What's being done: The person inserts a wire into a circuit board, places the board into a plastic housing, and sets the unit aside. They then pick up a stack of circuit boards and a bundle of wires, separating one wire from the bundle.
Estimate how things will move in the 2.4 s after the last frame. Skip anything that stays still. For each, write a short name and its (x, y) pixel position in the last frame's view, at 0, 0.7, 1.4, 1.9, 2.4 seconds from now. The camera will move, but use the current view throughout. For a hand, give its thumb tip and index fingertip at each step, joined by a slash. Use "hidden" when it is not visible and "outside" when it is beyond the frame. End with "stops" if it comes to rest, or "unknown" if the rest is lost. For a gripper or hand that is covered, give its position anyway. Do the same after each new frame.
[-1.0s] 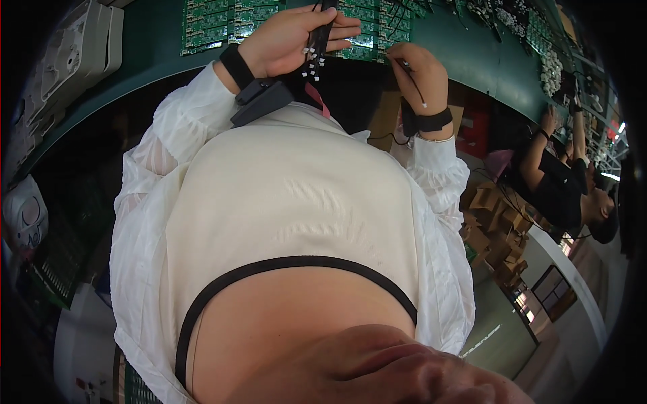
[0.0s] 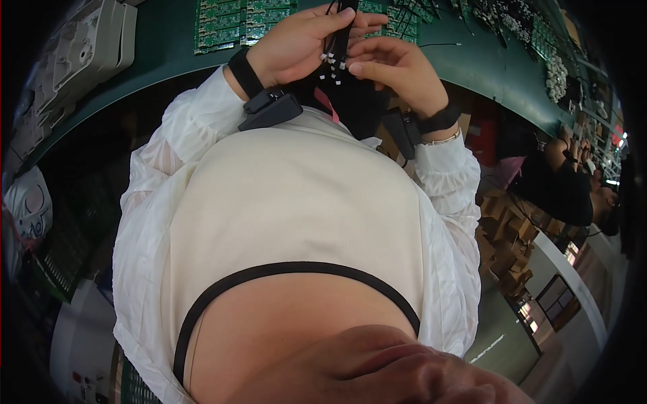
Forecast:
bundle of black wires with white connectors: (339, 40) (334, 11) (340, 6) (289, 24) (324, 35)
single black wire with white connectors: hidden (349, 39) (372, 33) outside (389, 6)
left hand: (352, 10)/(373, 22) (345, 11)/(338, 12) (331, 12)/(328, 11) outside/(301, 6) (333, 14)/(351, 22)
right hand: (354, 68)/(351, 57) (348, 53)/(345, 51) (353, 42)/(355, 35) (381, 2)/outside outside

